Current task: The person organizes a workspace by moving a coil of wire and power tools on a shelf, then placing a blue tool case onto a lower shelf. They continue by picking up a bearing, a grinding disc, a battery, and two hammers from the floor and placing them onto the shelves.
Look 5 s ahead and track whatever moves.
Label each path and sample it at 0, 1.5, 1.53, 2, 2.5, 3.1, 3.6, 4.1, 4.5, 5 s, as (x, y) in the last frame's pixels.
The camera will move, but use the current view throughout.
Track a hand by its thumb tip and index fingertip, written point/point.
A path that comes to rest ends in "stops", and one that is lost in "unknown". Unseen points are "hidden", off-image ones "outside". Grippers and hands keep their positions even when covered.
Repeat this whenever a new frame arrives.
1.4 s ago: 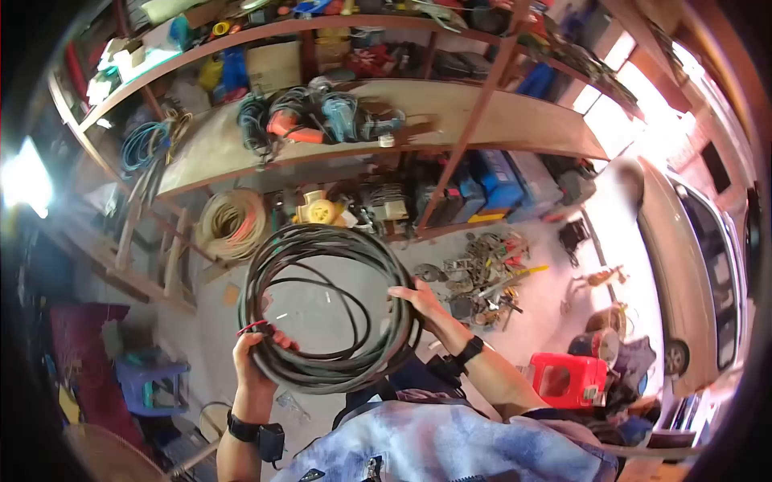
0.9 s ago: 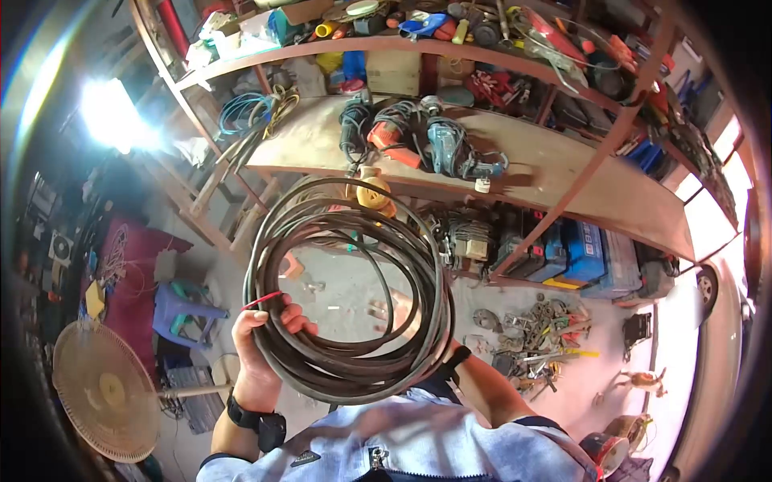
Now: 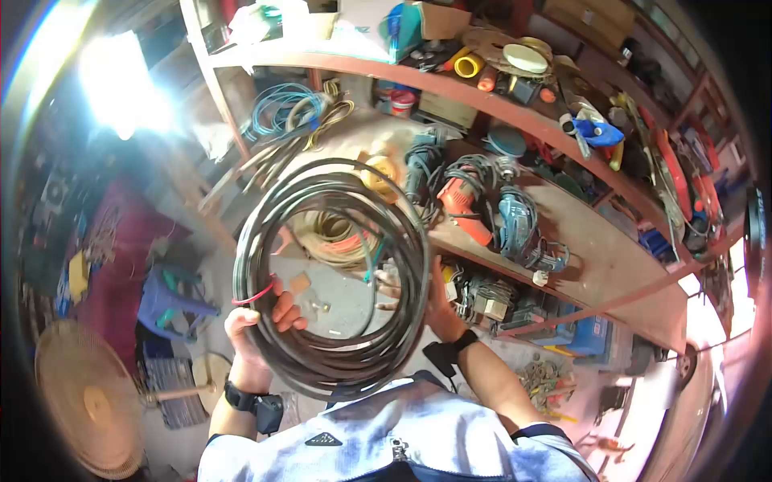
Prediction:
coil of black cable: (333, 280) (339, 163) (339, 162) (349, 163) stops
blue corded power tool: (519, 225) (519, 225) (519, 225) (519, 225) (520, 222) (547, 228) (541, 220) stops
orange corded drill: (464, 201) (464, 201) (464, 201) (464, 201) (464, 201) (464, 201) (464, 201) (460, 195) (499, 201) (501, 204)
dark green angle grinder: (422, 171) (422, 171) (422, 171) (422, 171) (422, 171) (422, 171) (422, 171) (422, 173) (423, 172) (469, 184)
left hand: (251, 316)/(278, 290) (313, 183)/(307, 187) (312, 183)/(304, 186) (404, 218)/(409, 207) (532, 251)/(527, 236) (539, 247)/(540, 239) (455, 200)/(456, 181) (424, 194)/(407, 172) (423, 196)/(404, 176) (464, 213)/(453, 191)
right hand: (440, 259)/(401, 260) (404, 154)/(405, 148) (412, 166)/(412, 160) (528, 266)/(547, 244) (563, 262)/(553, 248) (558, 275)/(564, 257) (499, 225)/(515, 200) (468, 222)/(476, 185) (502, 227)/(514, 192) (501, 234)/(516, 200)

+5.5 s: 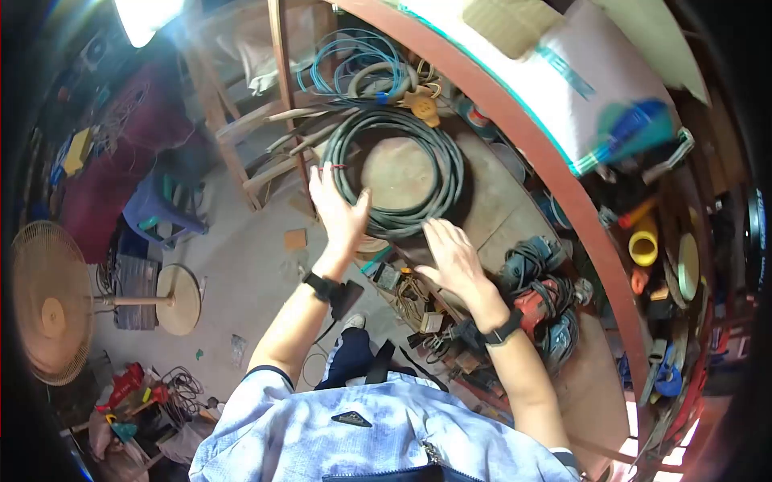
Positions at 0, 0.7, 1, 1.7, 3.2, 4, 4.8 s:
coil of black cable: (394, 171) (445, 183) (449, 182) (448, 186) (464, 176) stops
left hand: (366, 191)/(330, 165) (409, 195)/(380, 165) (393, 171)/(384, 166) (413, 205)/(397, 169) outside/(214, 480) (180, 475)/(179, 472) (162, 427)/(160, 425)
right hand: (425, 266)/(431, 224) (452, 248)/(450, 229) (462, 231)/(465, 216) (437, 257)/(443, 225) (253, 408)/(253, 397) (142, 389)/(142, 383) (123, 335)/(123, 331)

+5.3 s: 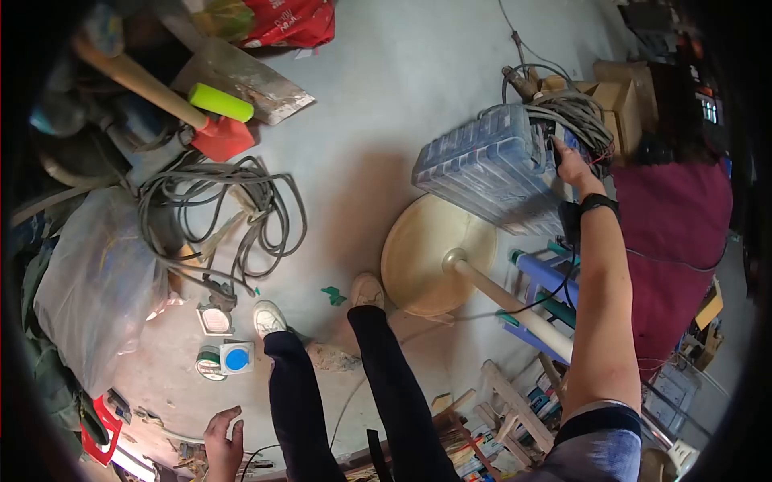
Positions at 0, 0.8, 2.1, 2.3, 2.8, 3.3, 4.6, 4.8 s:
blue-gray tool case: (492, 169) (492, 212) (379, 243) (389, 264) (326, 387) outside hidden hidden
left hand: (241, 426)/(239, 415) (229, 458)/(227, 450) outside outside outside outside outside outside
right hand: (567, 160)/(557, 136) (551, 242)/(551, 221) (380, 285)/(386, 261) (400, 308)/(403, 288) (355, 453)/(353, 430) outside unknown

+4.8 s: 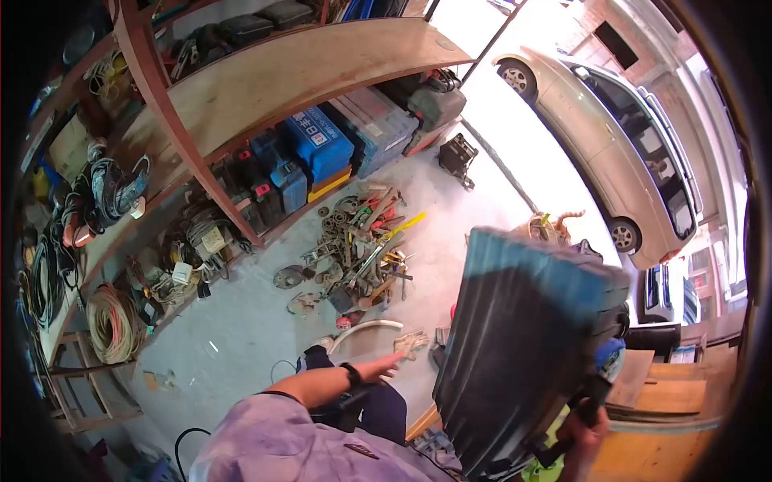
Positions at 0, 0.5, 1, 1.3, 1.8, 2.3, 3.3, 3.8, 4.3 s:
blue-gray tool case: (525, 349) (528, 292) (467, 233) (449, 205) (421, 148) (395, 116) (380, 110) stops
left hand: (400, 355)/(402, 359) (455, 355)/(469, 353) (404, 305)/(429, 299) (405, 278)/(425, 273) (405, 207)/(414, 203) (389, 146)/(391, 149) (377, 121)/(372, 139) (384, 154)/(386, 157) (369, 316)/(366, 313)
right hand: (574, 416)/(583, 405) (607, 294)/(608, 286) (533, 196)/(537, 193) (507, 162)/(511, 161) (449, 114)/(452, 113) (415, 88)/(411, 87) (400, 86)/(397, 86) (432, 106)/(431, 105) (553, 107)/(551, 109)

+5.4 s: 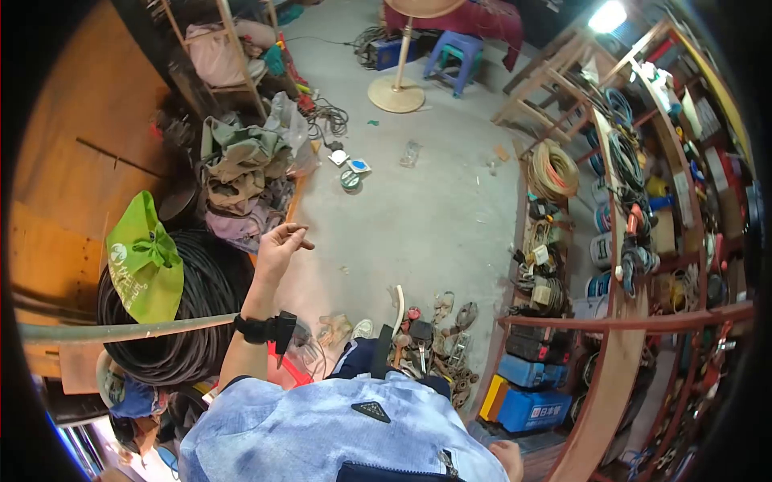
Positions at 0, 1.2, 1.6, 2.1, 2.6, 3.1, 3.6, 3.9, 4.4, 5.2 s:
left hand: (305, 232)/(309, 230) (532, 84)/(530, 85) (544, 83)/(545, 85) (554, 101)/(557, 105) (545, 112)/(551, 114) (523, 105)/(528, 107) (516, 100)/(520, 100) (502, 80)/(505, 79) (478, 63)/(481, 62) (534, 66)/(525, 65)
right hand: (492, 450)/(499, 441) (567, 306)/(566, 305) (481, 306)/(478, 311) (378, 309)/(381, 313) (341, 329)/(345, 332) (339, 339)/(345, 340) (378, 334)/(373, 327) (399, 303)/(397, 306) (419, 284)/(419, 292) (408, 303)/(398, 313)

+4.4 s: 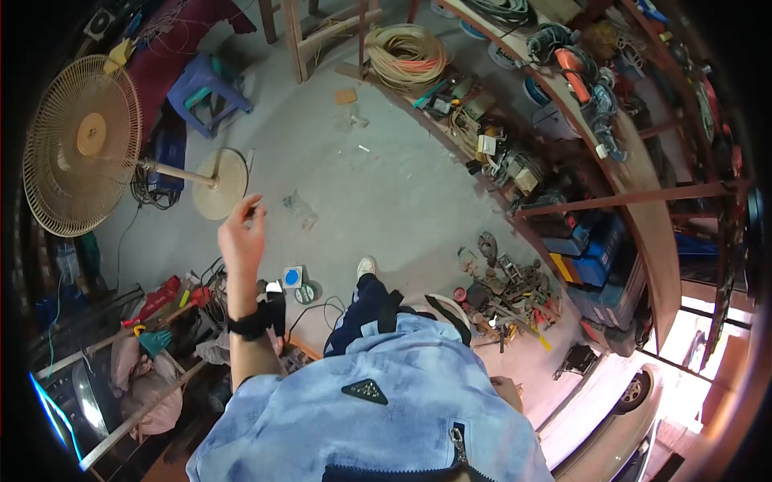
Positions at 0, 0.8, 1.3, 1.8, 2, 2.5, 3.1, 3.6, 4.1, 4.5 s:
left hand: (263, 211)/(260, 200) (357, 183)/(338, 194) outside (532, 433)/(516, 426) (486, 403)/(483, 394) (512, 356)/(510, 353) (559, 244)/(563, 232) (528, 249)/(528, 240) (495, 226)/(495, 221) (489, 242)/(494, 233)
right hand: (487, 386)/(489, 380) (490, 388)/(490, 392) (488, 393)/(486, 396) (478, 401)/(476, 402) (467, 407)/(466, 407) (473, 407)/(470, 407) (563, 410)/(564, 411) (500, 343)/(498, 344) (458, 304)/(454, 306) (482, 253)/(480, 254)

